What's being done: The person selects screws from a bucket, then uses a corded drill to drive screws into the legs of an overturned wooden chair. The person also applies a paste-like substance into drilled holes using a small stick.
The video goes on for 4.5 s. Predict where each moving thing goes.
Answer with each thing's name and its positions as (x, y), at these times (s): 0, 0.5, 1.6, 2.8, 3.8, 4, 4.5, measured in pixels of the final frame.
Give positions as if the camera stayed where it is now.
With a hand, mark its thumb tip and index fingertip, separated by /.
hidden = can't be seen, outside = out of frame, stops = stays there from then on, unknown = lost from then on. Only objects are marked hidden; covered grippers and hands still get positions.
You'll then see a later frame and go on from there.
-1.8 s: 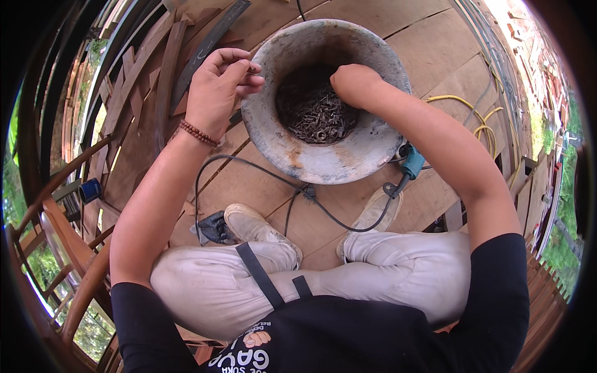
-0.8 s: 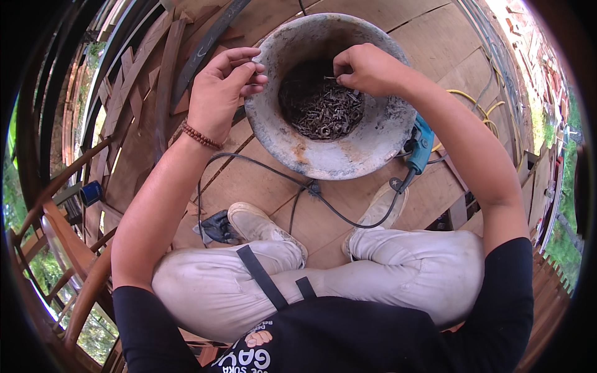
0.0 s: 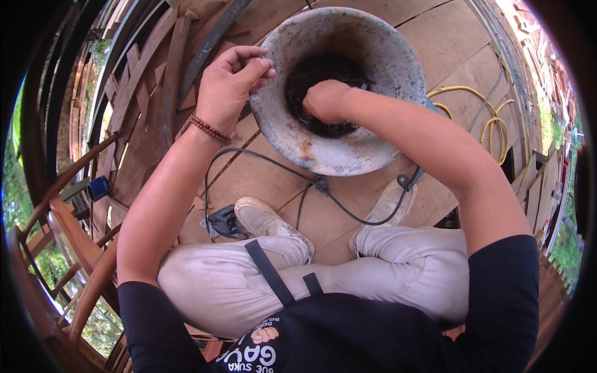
left hand: (263, 60)/(264, 54) (262, 59)/(262, 53) (263, 63)/(265, 56) (247, 54)/(251, 49) (250, 56)/(250, 52) stops
right hand: (322, 111)/(320, 113) (336, 85)/(324, 81) (329, 76)/(326, 74) (391, 41)/(388, 42) (374, 49)/(375, 51) (373, 50)/(375, 52) (371, 60)/(373, 61)

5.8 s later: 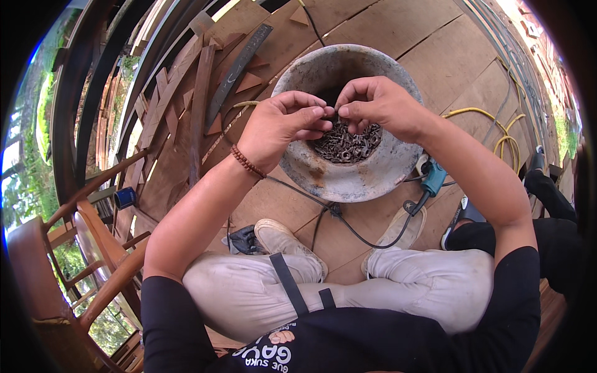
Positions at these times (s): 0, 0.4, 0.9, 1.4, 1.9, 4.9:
teal corded drill: (434, 176) (434, 176) (434, 176) (419, 144) (432, 136) (260, 163)
left hand: (316, 107)/(318, 102) (324, 122)/(324, 111) (281, 114)/(281, 106) (201, 107)/(202, 101) (145, 227)/(142, 219) (121, 305)/(115, 302)
right hand: (343, 109)/(341, 111) (335, 112)/(335, 116) (423, 77)/(417, 57) (435, 146)/(432, 150) (449, 133)/(432, 136) (282, 176)/(298, 155)

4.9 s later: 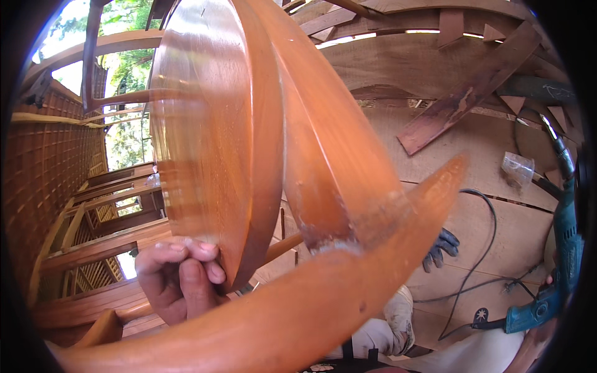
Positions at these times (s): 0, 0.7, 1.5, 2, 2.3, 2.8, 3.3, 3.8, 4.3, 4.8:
teal corded drill: (565, 244) hidden (454, 265) (461, 237) (453, 239) (472, 235) (467, 249) (451, 239) (451, 242) (444, 248)
left hand: (187, 263)/(173, 251) (221, 215)/(226, 207) (235, 220)/(235, 199) (236, 226)/(233, 214) (238, 222)/(235, 207) (233, 225)/(229, 210) (233, 223)/(228, 206) stops

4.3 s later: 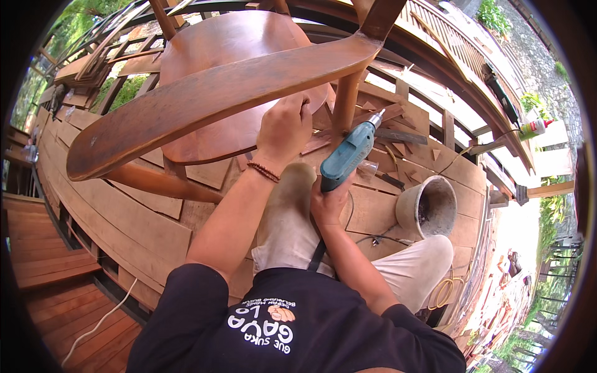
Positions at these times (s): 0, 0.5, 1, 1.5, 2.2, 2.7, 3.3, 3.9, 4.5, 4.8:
teal corded drill: (348, 155) (347, 154) (410, 203) (403, 230) (396, 234) (406, 238) (407, 237) (407, 238) stops
left hand: (305, 106)/(303, 101) (304, 105)/(302, 101) (310, 119)/(312, 118) (394, 186)/(406, 189) (345, 160)/(349, 158) (329, 138)/(332, 138) (327, 131)/(330, 132) (329, 134)/(331, 133) (336, 141)/(337, 140) (334, 131)/(336, 131)
right hand: (320, 178)/(355, 164) (322, 181)/(357, 164) (399, 234)/(408, 214) (382, 276)/(401, 251) (389, 261)/(404, 237) (402, 264)/(411, 243) (404, 261)/(413, 241) (402, 260)/(412, 240) (399, 259)/(410, 240) (397, 261)/(408, 241)

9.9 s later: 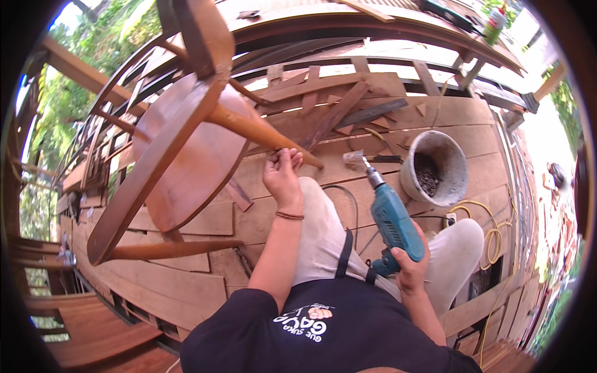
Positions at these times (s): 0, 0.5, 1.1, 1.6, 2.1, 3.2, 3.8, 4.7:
teal corded drill: (395, 221) (394, 221) (354, 220) (333, 205) (333, 204) (327, 208) (326, 216) (325, 218)
left hand: (283, 151)/(284, 152) (280, 152)/(277, 158) (240, 141)/(233, 137) (258, 110)/(254, 112) (257, 110)/(254, 113) (256, 112)/(253, 114) (243, 123)/(244, 120) (240, 124)/(242, 122)
right hand: (392, 249)/(406, 220) (395, 248)/(409, 219) (361, 250)/(372, 214) (340, 235)/(349, 198) (341, 234)/(350, 198) (336, 234)/(343, 198) (333, 244)/(342, 207) (332, 246)/(343, 206)

